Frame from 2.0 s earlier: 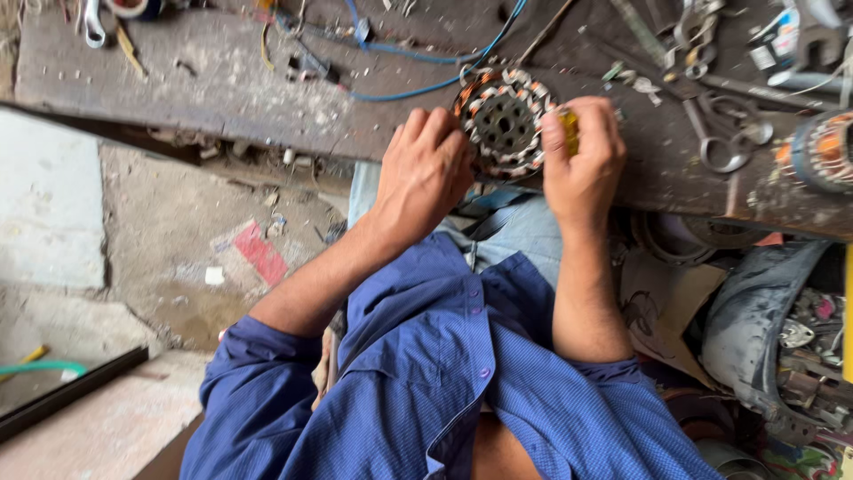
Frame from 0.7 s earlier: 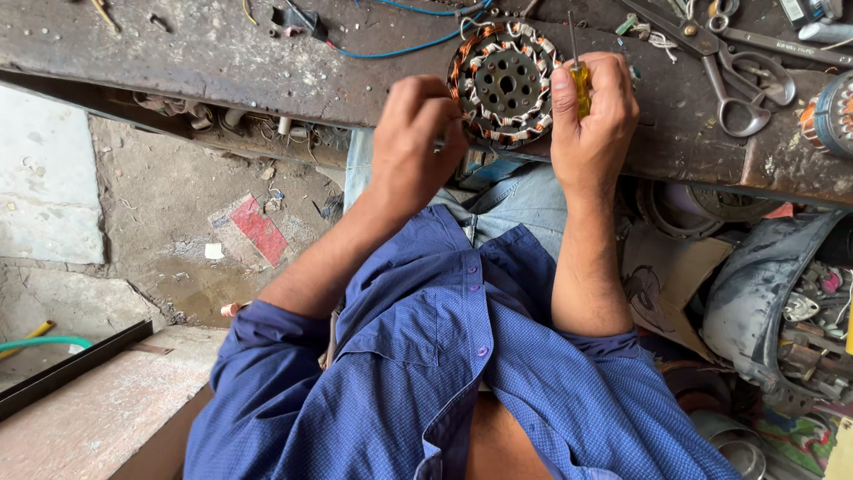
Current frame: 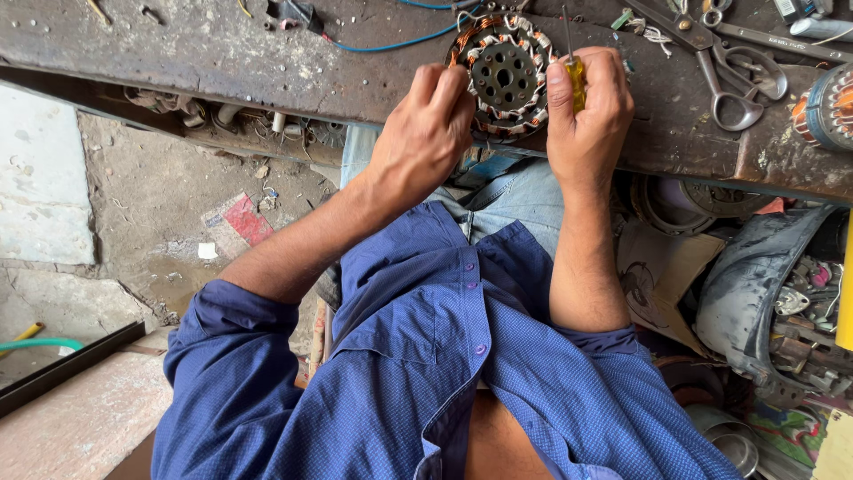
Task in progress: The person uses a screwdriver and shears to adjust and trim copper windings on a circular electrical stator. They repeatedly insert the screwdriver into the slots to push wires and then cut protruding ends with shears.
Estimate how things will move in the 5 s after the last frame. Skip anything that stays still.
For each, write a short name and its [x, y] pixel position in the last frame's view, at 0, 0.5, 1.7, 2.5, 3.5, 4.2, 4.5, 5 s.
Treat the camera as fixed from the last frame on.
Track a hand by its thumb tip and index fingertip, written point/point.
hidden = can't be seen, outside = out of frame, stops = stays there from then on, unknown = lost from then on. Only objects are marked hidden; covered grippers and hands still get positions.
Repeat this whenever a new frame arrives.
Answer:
yellow-handled screwdriver: [574, 72] [575, 73] [573, 76] [547, 136] [525, 138] stops
left hand: [456, 121]/[462, 95] [451, 121]/[454, 108] [440, 112]/[445, 100] [459, 144]/[468, 63] [449, 130]/[447, 118] [451, 141]/[450, 118] stops
right hand: [552, 61]/[569, 72] [553, 62]/[566, 71] [552, 66]/[564, 76] [526, 134]/[544, 114] [515, 144]/[522, 121] stops

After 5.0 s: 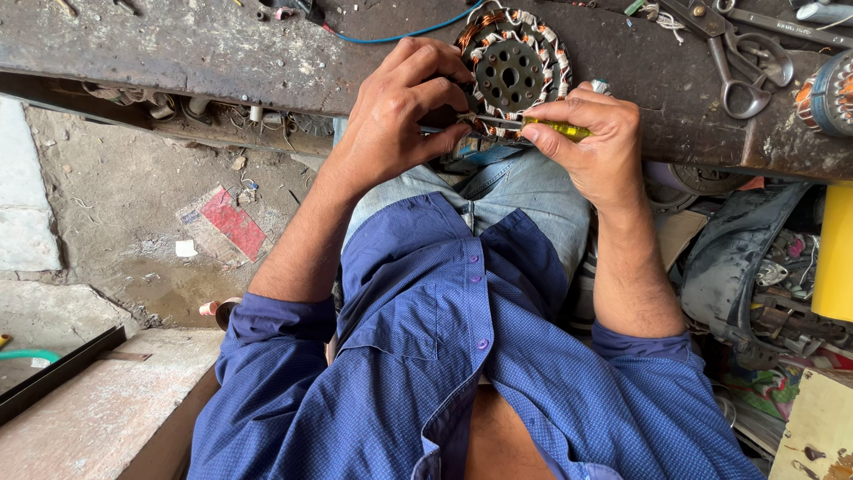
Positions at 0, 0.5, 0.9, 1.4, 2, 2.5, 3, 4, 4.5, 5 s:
yellow-handled screwdriver: [532, 124] [530, 124] [522, 132] [536, 120] [555, 109] [547, 117] [537, 119] [548, 144] [532, 154] [533, 156]
round flat stator with copper windings and white ties: [509, 76] [509, 77] [510, 77] [518, 68] [524, 75] [516, 66] [504, 52] [502, 99] [504, 100] [510, 101]
left hand: [458, 134]/[455, 110] [459, 134]/[456, 109] [458, 134]/[452, 110] [468, 130]/[453, 104] [474, 135]/[461, 99] [498, 161]/[479, 28] [489, 146]/[467, 36] [501, 182]/[484, 38] [494, 184]/[490, 32] [488, 185]/[492, 25]
right hand: [522, 132]/[531, 113] [520, 130]/[528, 111] [505, 138]/[519, 114] [525, 126]/[539, 108] [537, 129]/[560, 94] [558, 110]/[553, 109] [545, 113]/[548, 126] [523, 145]/[545, 140] [532, 165]/[544, 145] [528, 158]/[541, 145]

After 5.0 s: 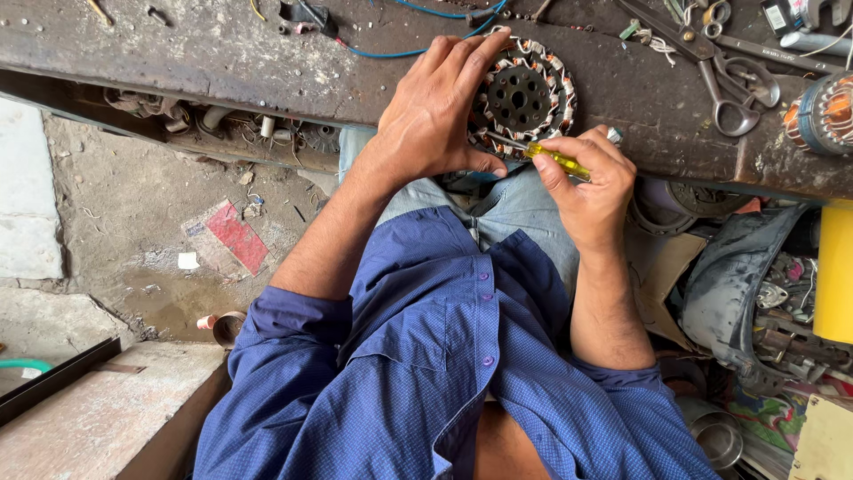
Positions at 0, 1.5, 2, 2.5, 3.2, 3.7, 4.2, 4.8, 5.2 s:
yellow-handled screwdriver: [538, 152] [534, 140] [528, 146] [519, 154] [530, 153] [531, 152] [598, 107] [561, 105] [554, 100]
left hand: [494, 181]/[502, 26] [465, 139]/[462, 125] [463, 131]/[461, 123] [477, 122]/[468, 112] [467, 136]/[467, 121] [466, 136]/[467, 125] [482, 152]/[483, 129] [521, 185]/[486, 92] [518, 160]/[474, 69]
right hand: [534, 154]/[546, 142] [536, 148]/[543, 127] [528, 153]/[534, 130] [517, 165]/[524, 144] [531, 153]/[538, 140] [529, 156]/[538, 138] [589, 110]/[594, 97] [572, 99]/[581, 87] [572, 106]/[599, 64]

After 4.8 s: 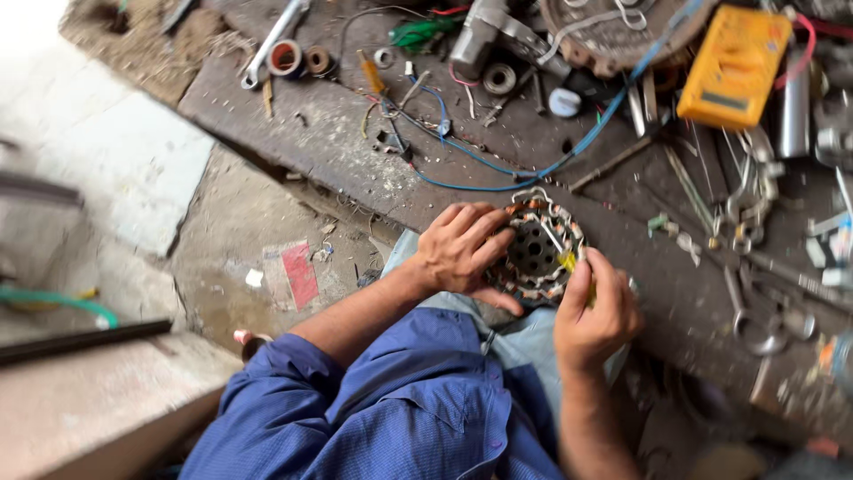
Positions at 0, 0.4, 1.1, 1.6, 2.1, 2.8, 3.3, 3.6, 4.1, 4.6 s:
yellow-handled screwdriver: [569, 261] [562, 255] [664, 257] [706, 291] [689, 281] [622, 289] [611, 294] [620, 290] [649, 339] [610, 249]
left hand: [516, 314]/[507, 230] [524, 292]/[506, 209] [516, 277]/[508, 225] [497, 282]/[491, 240] [474, 271]/[492, 255] [466, 283]/[480, 253] [466, 285]/[478, 256] [475, 275]/[485, 250] [458, 270]/[450, 251] [480, 287]/[479, 289]
right hand: [579, 260]/[591, 253] [575, 265]/[608, 241] [693, 279]/[701, 266] [724, 321]/[718, 318] [707, 312]/[705, 314] [648, 284]/[649, 303] [634, 283]/[641, 305] [604, 266]/[628, 291] [630, 325]/[651, 323] [590, 240]/[607, 242]

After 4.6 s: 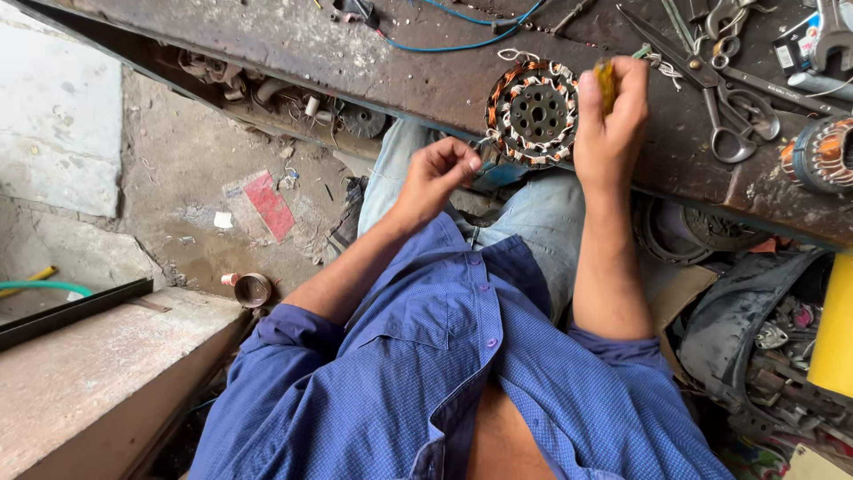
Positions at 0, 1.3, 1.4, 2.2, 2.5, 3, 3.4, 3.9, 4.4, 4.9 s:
yellow-handled screwdriver: [605, 80] [569, 103] [566, 100] [553, 117] [552, 119] [548, 118] [548, 121] [563, 116] [567, 126] [548, 153]
left hand: [475, 162]/[473, 164] [496, 126]/[492, 115] [500, 131]/[495, 121] [494, 127]/[483, 123] [484, 147]/[476, 128] [481, 150]/[475, 139] [483, 138]/[476, 126] [477, 140]/[480, 119] [490, 91]/[484, 77] [492, 91]/[483, 85]
right hand: [585, 75]/[600, 75] [545, 101]/[566, 84] [546, 98]/[566, 84] [529, 107]/[545, 99] [528, 109]/[545, 102] [527, 109]/[542, 105] [526, 111]/[543, 107] [543, 101]/[559, 93] [560, 125]/[574, 119] [547, 151]/[559, 149]

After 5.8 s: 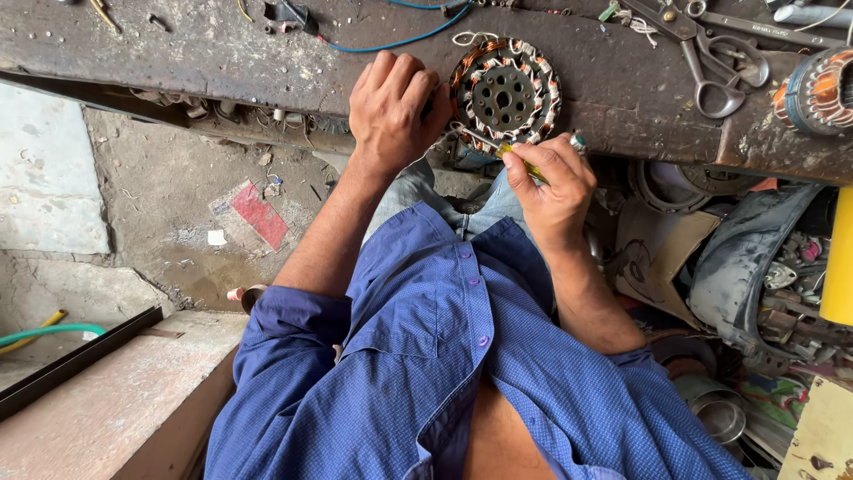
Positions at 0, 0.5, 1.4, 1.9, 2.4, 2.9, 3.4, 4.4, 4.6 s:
yellow-handled screwdriver: [509, 152] [510, 145] [487, 157] [495, 166] [510, 167] [497, 200] [501, 194] [497, 195] [514, 195]
left hand: [442, 85]/[433, 80] [463, 147]/[464, 58] [458, 152]/[476, 72] [453, 133]/[480, 75] [454, 130]/[473, 68] [468, 125]/[460, 117] [453, 133]/[451, 127] [464, 136]/[462, 128] [458, 126]/[451, 122]
right hand: [504, 154]/[515, 147] [508, 147]/[516, 137] [480, 169]/[496, 154] [484, 167]/[502, 166] [507, 172]/[522, 167] [497, 204]/[504, 204] [500, 195]/[505, 199] [492, 212]/[489, 198] [492, 206]/[498, 196]

